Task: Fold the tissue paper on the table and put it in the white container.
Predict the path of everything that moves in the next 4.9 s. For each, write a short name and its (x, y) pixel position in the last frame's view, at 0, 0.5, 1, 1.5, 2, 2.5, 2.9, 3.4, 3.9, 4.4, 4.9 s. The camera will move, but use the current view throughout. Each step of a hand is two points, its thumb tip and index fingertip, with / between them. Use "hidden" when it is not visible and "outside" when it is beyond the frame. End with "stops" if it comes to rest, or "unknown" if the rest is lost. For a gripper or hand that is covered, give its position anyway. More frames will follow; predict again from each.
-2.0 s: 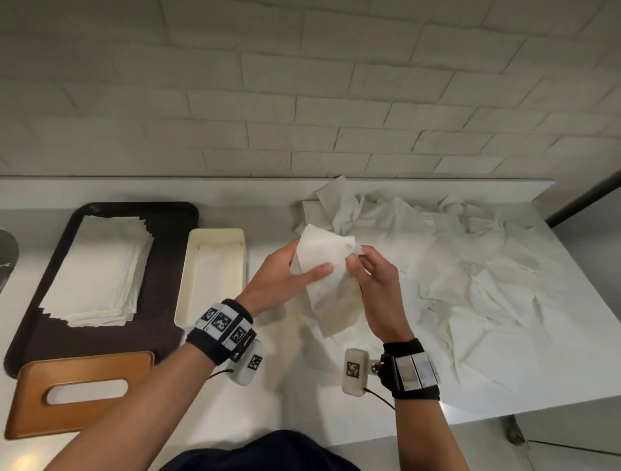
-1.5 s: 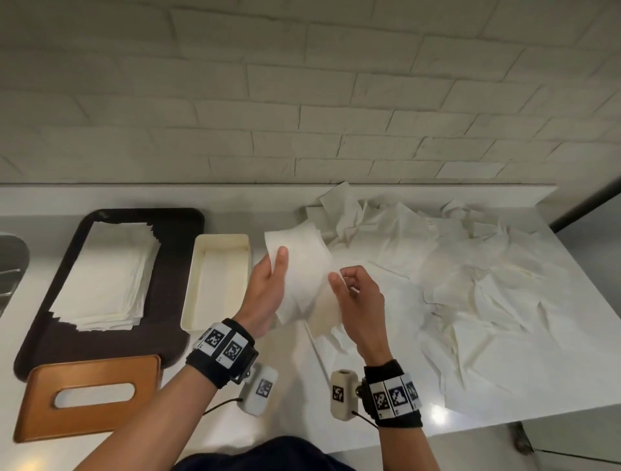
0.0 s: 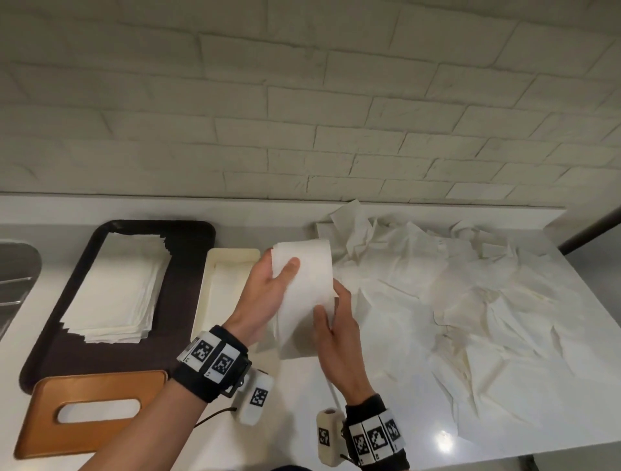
white tissue sheet: (304, 294) (227, 286) (236, 293) (228, 296) (228, 296) (228, 296) (228, 296) hidden hidden hidden hidden
white tissue sheet: hidden hidden hidden (355, 310) (314, 287) (285, 284) (314, 298) (265, 272) (228, 295) stops
white tissue sheet: hidden hidden hidden hidden (353, 318) (344, 304) (313, 300) (269, 274) (231, 293) hidden hidden
left hand: (289, 261)/(293, 253) (211, 246)/(203, 221) (234, 332)/(244, 294) (327, 295)/(319, 289) (308, 285)/(303, 269) (278, 276)/(280, 267) (289, 272)/(309, 267) (250, 252)/(253, 245) (203, 306)/(200, 284) (295, 303)/(297, 302) (336, 328)/(332, 322)
right hand: (319, 304)/(330, 278) (237, 311)/(236, 303) (310, 288)/(313, 284) (359, 296)/(375, 306) (357, 298)/(374, 301) (354, 291)/(364, 290) (324, 266)/(337, 253) (278, 284)/(292, 271) (235, 325)/(238, 310) (369, 318)/(394, 299) (389, 327)/(401, 326)

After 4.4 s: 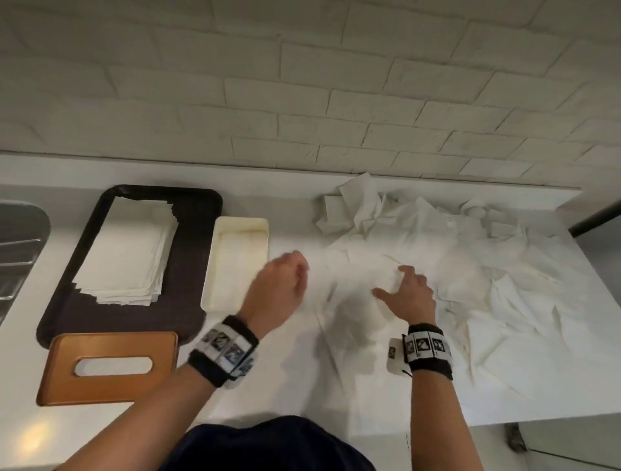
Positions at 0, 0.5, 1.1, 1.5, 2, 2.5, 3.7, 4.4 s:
white tissue sheet: (367, 306) (373, 308) (351, 282) (311, 272) (247, 243) (238, 266) stops
white tissue sheet: hidden hidden hidden hidden hidden hidden (372, 282) (337, 275)
left hand: (303, 272)/(306, 272) (341, 299)/(338, 293) (332, 238)/(330, 235) (324, 229)/(324, 239) (247, 204)/(249, 185) (242, 274)/(247, 253) (333, 291)/(323, 279) (338, 266)/(335, 256)
right hand: (374, 291)/(400, 274) (394, 300)/(406, 299) (359, 267)/(363, 263) (323, 252)/(330, 251) (265, 281)/(263, 273) (244, 284)/(250, 274) (397, 298)/(395, 266) (351, 299)/(368, 273)

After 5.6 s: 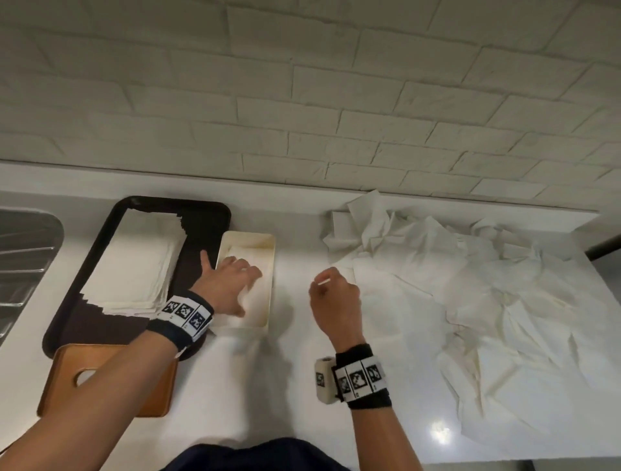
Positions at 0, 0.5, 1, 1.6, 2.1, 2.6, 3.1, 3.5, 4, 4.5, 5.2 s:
white tissue sheet: hidden (358, 306) (353, 289) (330, 288) (278, 279) (243, 276) (247, 285) (242, 279) stops
white tissue sheet: hidden hidden hidden hidden hidden (377, 343) (377, 343) (373, 345) (356, 314) (340, 293) (319, 257)
left hand: (243, 314)/(259, 274) (340, 299)/(336, 284) (357, 289)/(338, 293) (325, 262)/(320, 254) (285, 230)/(273, 219) (243, 227)/(249, 215) (237, 312)/(262, 276) (326, 294)/(329, 282) (359, 299)/(367, 263) (339, 271)/(335, 269) (316, 234)/(314, 219)
right hand: (318, 284)/(318, 280) (376, 304)/(382, 314) (377, 302)/(382, 277) (354, 301)/(370, 286) (303, 275)/(314, 261) (249, 301)/(249, 294) (309, 288)/(308, 286) (370, 330)/(393, 331) (365, 305)/(367, 279) (363, 265)/(362, 262) (335, 257)/(330, 254)

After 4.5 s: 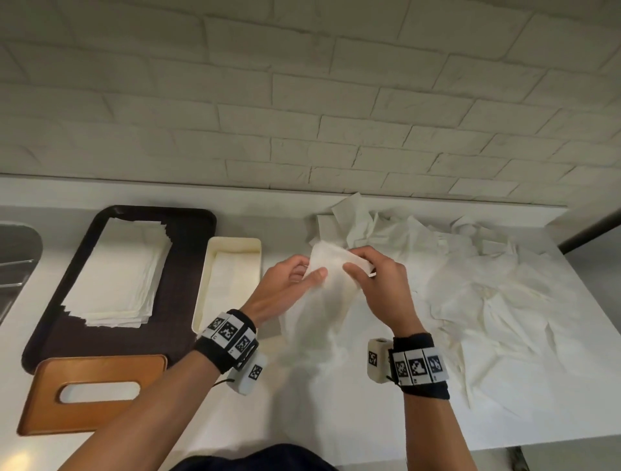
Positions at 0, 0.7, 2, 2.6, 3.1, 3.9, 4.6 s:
white tissue sheet: (325, 291) (303, 256) (222, 277) (222, 277) hidden hidden hidden
white tissue sheet: hidden hidden (294, 348) (286, 295) (227, 283) (219, 269) hidden
white tissue sheet: hidden hidden hidden hidden (307, 321) (279, 284) (223, 259)
left hand: (324, 271)/(320, 270) (300, 235)/(298, 221) (271, 298)/(273, 288) (295, 266)/(293, 270) (220, 259)/(215, 239) (292, 273)/(293, 256) (223, 231)/(219, 205)
right hand: (347, 264)/(346, 261) (320, 257)/(315, 255) (298, 361)/(316, 347) (303, 307)/(308, 297) (316, 342)/(331, 303) (293, 292)/(299, 249) (253, 281)/(247, 274)

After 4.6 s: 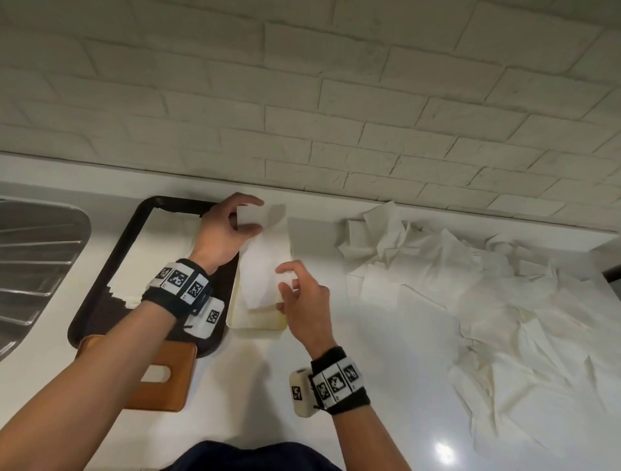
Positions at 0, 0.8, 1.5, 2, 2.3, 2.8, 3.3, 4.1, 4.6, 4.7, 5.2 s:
white tissue sheet: (264, 257) (263, 287) (269, 280) (269, 280) (269, 280) (269, 280) hidden hidden hidden hidden hidden
white tissue sheet: (369, 282) (355, 280) (359, 282) (356, 317) (353, 317) (355, 283) (318, 278) (321, 276) (268, 269) (266, 276) (268, 281)
white tissue sheet: hidden hidden hidden hidden hidden (360, 274) (388, 264) (322, 276) (269, 269) (267, 276) (268, 281)
left hand: (262, 230)/(260, 204) (266, 300)/(279, 268) (356, 299)/(339, 247) (345, 309)/(345, 299) (346, 339)/(361, 285) (368, 296)/(343, 259) (306, 249)/(294, 266) (302, 246)/(310, 250) (256, 238)/(247, 222) (251, 248)/(242, 225) (274, 311)/(279, 285)
right hand: (287, 282)/(282, 274) (369, 293)/(353, 269) (373, 276)/(380, 277) (352, 321)/(363, 309) (354, 319)/(355, 316) (366, 276)/(358, 267) (397, 258)/(394, 243) (333, 268)/(347, 262) (284, 291)/(281, 284) (279, 296)/(276, 287) (372, 302)/(380, 300)

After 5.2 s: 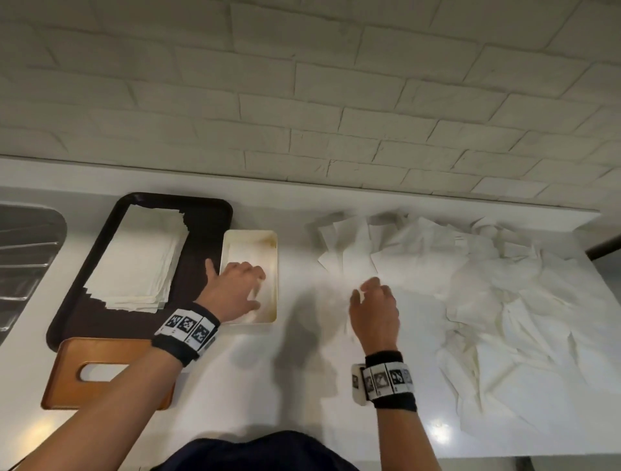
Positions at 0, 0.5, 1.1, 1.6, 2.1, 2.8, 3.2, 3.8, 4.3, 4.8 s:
white tissue sheet: (357, 316) (358, 299) (302, 279) (241, 266) (246, 274) stops
white tissue sheet: hidden hidden hidden (344, 247) (340, 241) (333, 289) (344, 308) (306, 274) (316, 262) (318, 255)
white tissue sheet: hidden hidden hidden hidden hidden hidden (353, 301) (358, 276) (325, 270) (318, 265)
left hand: (259, 304)/(263, 278) (330, 307)/(324, 263) (266, 232)/(275, 213) (235, 245)/(243, 227) (250, 315)/(262, 271) (304, 317)/(321, 297) (321, 285)/(328, 282) (310, 251)/(297, 231) (282, 221)/(316, 227) (323, 260)/(326, 257)
right hand: (357, 291)/(365, 288) (361, 303)/(364, 303) (321, 300)/(309, 254) (262, 288)/(260, 284) (307, 253)/(310, 243) (334, 323)/(335, 306) (362, 317)/(371, 308) (378, 262)/(397, 235) (346, 283)/(351, 269) (331, 272)/(351, 255)

